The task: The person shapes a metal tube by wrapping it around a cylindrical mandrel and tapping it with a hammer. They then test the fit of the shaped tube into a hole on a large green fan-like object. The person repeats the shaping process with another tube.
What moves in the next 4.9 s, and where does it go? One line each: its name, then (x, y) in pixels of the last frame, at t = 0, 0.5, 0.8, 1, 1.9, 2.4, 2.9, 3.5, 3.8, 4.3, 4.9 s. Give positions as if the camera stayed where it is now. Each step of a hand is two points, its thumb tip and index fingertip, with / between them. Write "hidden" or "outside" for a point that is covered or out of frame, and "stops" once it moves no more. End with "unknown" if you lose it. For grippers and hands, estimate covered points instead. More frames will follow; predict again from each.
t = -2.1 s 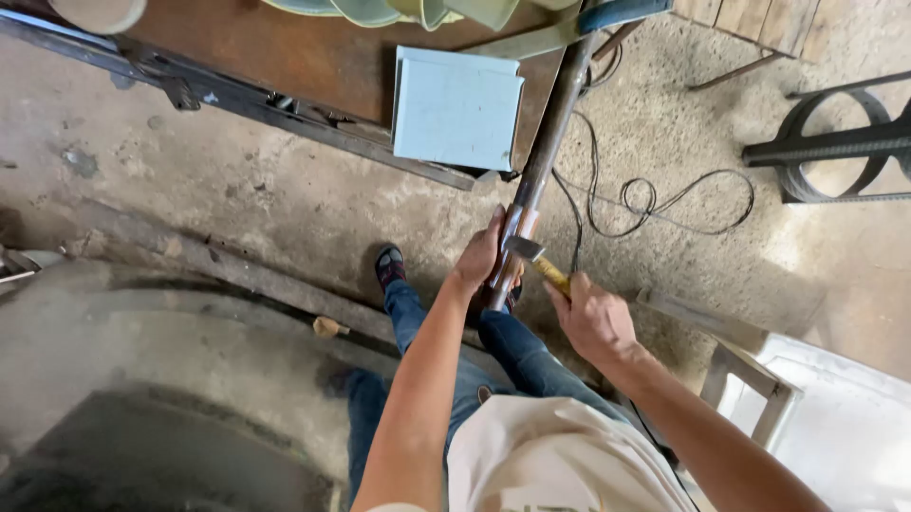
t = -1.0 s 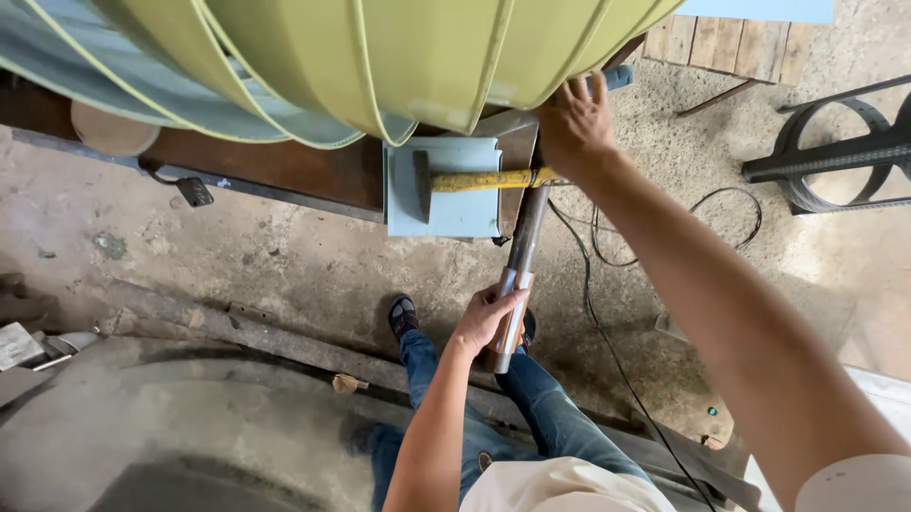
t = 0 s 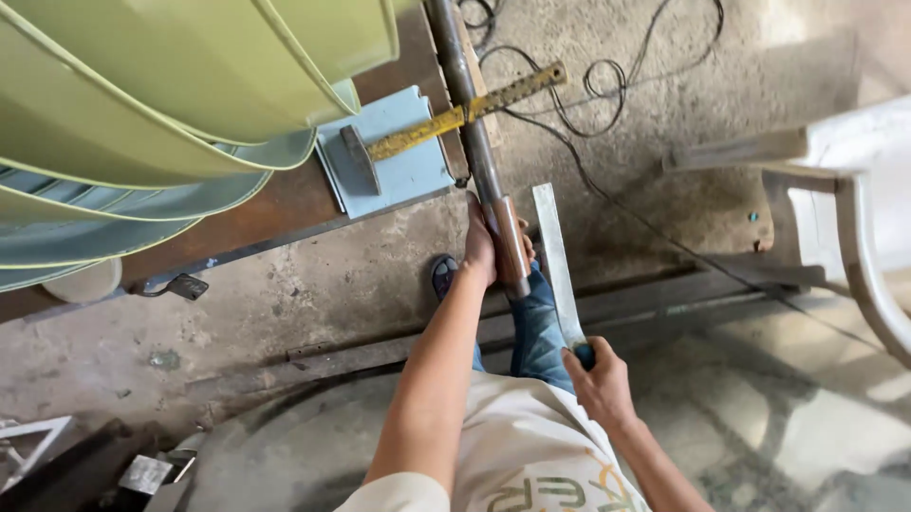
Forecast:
short brown sheet-metal tube: (507, 239) (495, 245) (498, 243) (504, 240) (504, 241) (508, 243) (500, 242) (529, 328) (533, 281) (504, 234) (503, 230)
flat metal bar with blue handle: (562, 292) (528, 307) (523, 304) (557, 293) (547, 294) (594, 304) (536, 301) (602, 315) (616, 315) (579, 312) (577, 312)
left hand: (469, 197)/(522, 225) (465, 204)/(516, 216) (463, 204)/(513, 229) (462, 201)/(506, 220) (468, 202)/(516, 224) (471, 202)/(521, 229) (462, 206)/(504, 210) (550, 317)/(541, 312) (559, 298)/(546, 260) (526, 237)/(512, 210) (522, 240)/(509, 217)
right hand: (562, 349)/(572, 347) (530, 354)/(556, 370) (532, 351)/(552, 366) (534, 347)/(553, 367) (540, 349)/(557, 366) (550, 350)/(563, 369) (533, 342)/(557, 360) (590, 353)/(588, 378) (598, 361)/(599, 386) (577, 380)/(593, 396) (577, 379)/(592, 397)

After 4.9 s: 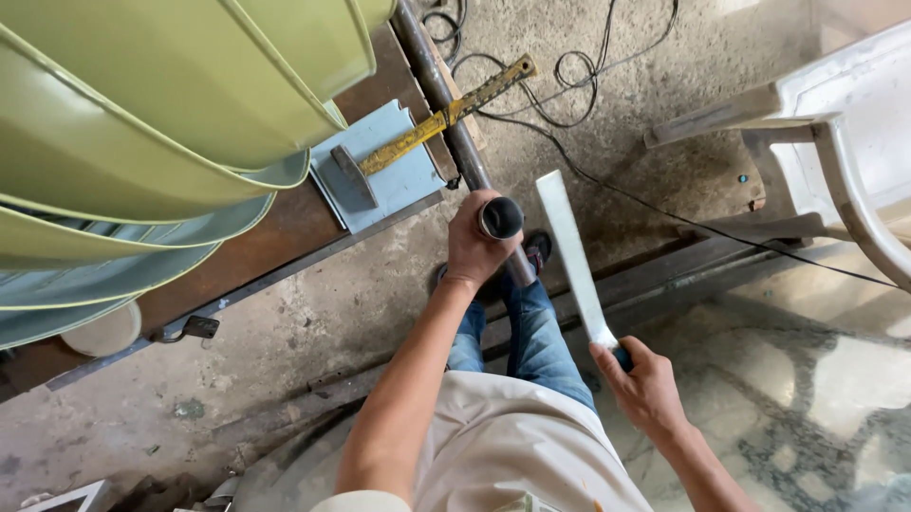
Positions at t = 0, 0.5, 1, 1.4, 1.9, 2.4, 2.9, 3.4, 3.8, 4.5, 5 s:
short brown sheet-metal tube: (498, 219) (519, 329) (517, 260) (506, 236) (500, 236) (507, 238) (499, 234) (502, 237) (496, 231) (512, 259) (504, 330)
flat metal bar with blue handle: (582, 287) (620, 292) (587, 303) (566, 279) (540, 285) (553, 273) (541, 273) (539, 271) (531, 271) (525, 252) (425, 170)
left hand: (518, 225)/(502, 206) (534, 332)/(533, 323) (525, 245)/(531, 245) (460, 212)/(520, 222) (469, 205)/(513, 210) (462, 216)/(498, 217) (477, 206)/(508, 205) (458, 212)/(497, 199) (461, 202)/(513, 212) (477, 221)/(510, 237) (520, 307)/(517, 304)
right hand: (594, 352)/(611, 367) (618, 342)/(623, 364) (592, 354)/(602, 371) (565, 341)/(584, 355) (553, 328)/(573, 339) (553, 333)/(574, 351) (551, 327)/(574, 345) (544, 322)/(568, 334) (545, 315)/(569, 329) (545, 303)/(572, 314) (489, 189)/(496, 176)

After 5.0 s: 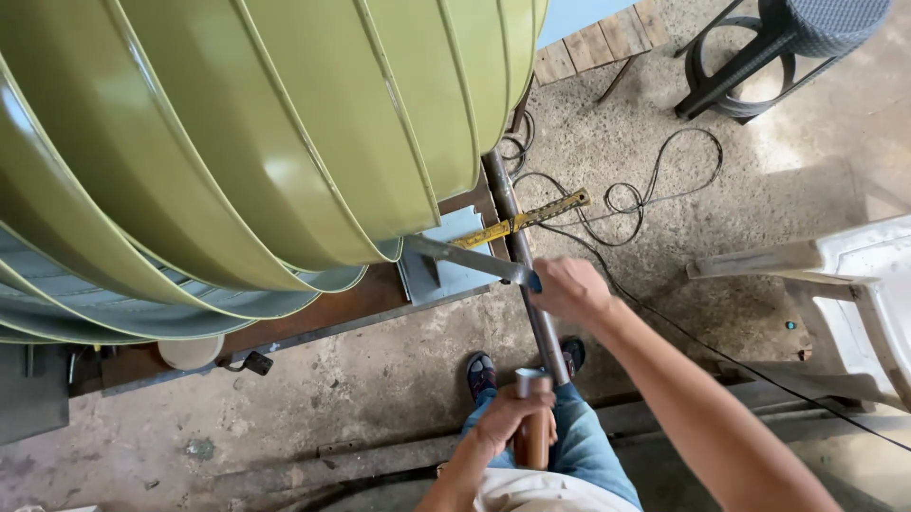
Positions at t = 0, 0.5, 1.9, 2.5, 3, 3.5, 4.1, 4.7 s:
short brown sheet-metal tube: (534, 421) (516, 319) outside outside outside outside outside outside
flat metal bar with blue handle: (487, 265) (487, 170) hidden hidden hidden hidden hidden hidden
left hand: (552, 401)/(549, 399) (520, 306)/(512, 303) outside outside outside unknown
right hand: (538, 289)/(546, 280) (511, 197)/(507, 175) outside outside outside outside outside outside

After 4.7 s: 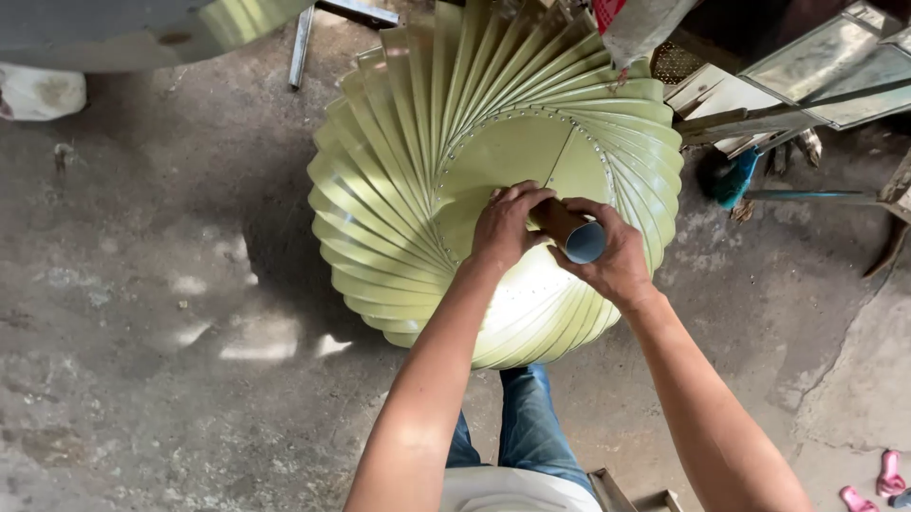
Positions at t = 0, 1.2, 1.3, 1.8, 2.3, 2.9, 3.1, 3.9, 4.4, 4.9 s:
short brown sheet-metal tube: (568, 229) (567, 221) (566, 222) (570, 210) (647, 252) (632, 268) (605, 223) (582, 208) stops
left hand: (544, 239)/(550, 190) (543, 235)/(545, 188) (543, 235)/(542, 188) (546, 231)/(527, 191) (537, 216)/(532, 197) (548, 240)/(547, 224) (541, 247)/(529, 223) (538, 234)/(525, 204) (538, 232)/(527, 199) (528, 210)/(543, 224)
right hand: (550, 251)/(570, 204) (547, 234)/(562, 191) (545, 234)/(563, 190) (545, 227)/(572, 190) (606, 256)/(646, 229) (596, 275)/(627, 249) (574, 237)/(590, 216) (548, 230)/(565, 199) (539, 229)/(571, 199) (542, 227)/(572, 198)

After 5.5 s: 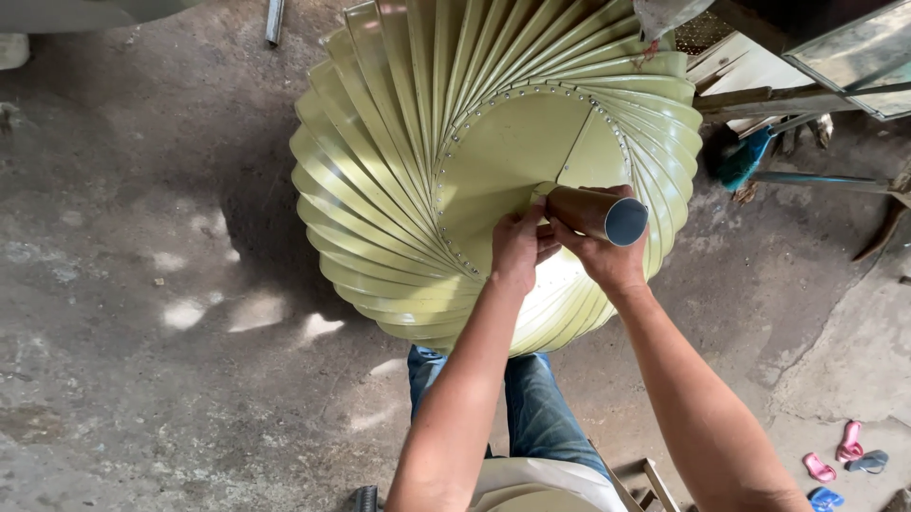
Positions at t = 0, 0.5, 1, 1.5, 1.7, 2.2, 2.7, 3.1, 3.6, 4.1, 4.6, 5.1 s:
short brown sheet-metal tube: (596, 213) (594, 216) (583, 213) (575, 218) (569, 222) (573, 211) (568, 216) (565, 216) (542, 217) (537, 220) (541, 214) (561, 224)
left hand: (535, 197)/(537, 205) (537, 193)/(550, 214) (533, 193)/(543, 211) (528, 194)/(534, 216) (534, 192)/(543, 205) (532, 203)/(545, 210) (525, 218)/(564, 213) (545, 222)/(560, 218) (538, 227)/(554, 198) (541, 221)/(564, 205) (543, 226)/(571, 197) (513, 239)/(554, 234)
right hand: (553, 224)/(593, 196) (557, 244)/(585, 192) (554, 241)/(579, 183) (553, 228)/(580, 185) (552, 227)/(575, 186) (589, 245)/(562, 201) (568, 235)/(567, 199) (573, 227)/(572, 199) (574, 235)/(571, 206) (572, 248)/(578, 227) (577, 245)/(584, 223) (560, 252)/(582, 233)

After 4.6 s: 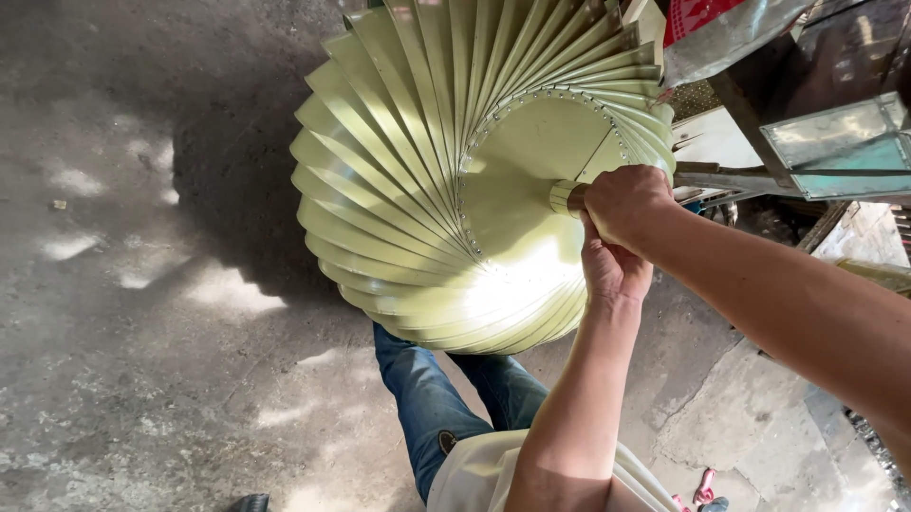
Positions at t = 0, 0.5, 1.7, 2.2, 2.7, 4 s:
short brown sheet-metal tube: (579, 199) (600, 209) (618, 205) (605, 192) (596, 199) hidden
left hand: (579, 210)/(610, 189) (539, 221)/(571, 227) (444, 252)/(458, 254) (320, 458)/(291, 457) (736, 190)/(687, 156) (678, 167)/(632, 189)
right hand: (610, 231)/(617, 214) (597, 234)/(616, 221) (594, 195)/(618, 192) (675, 255)/(649, 262) (612, 339)/(590, 342) (596, 179)/(597, 175)

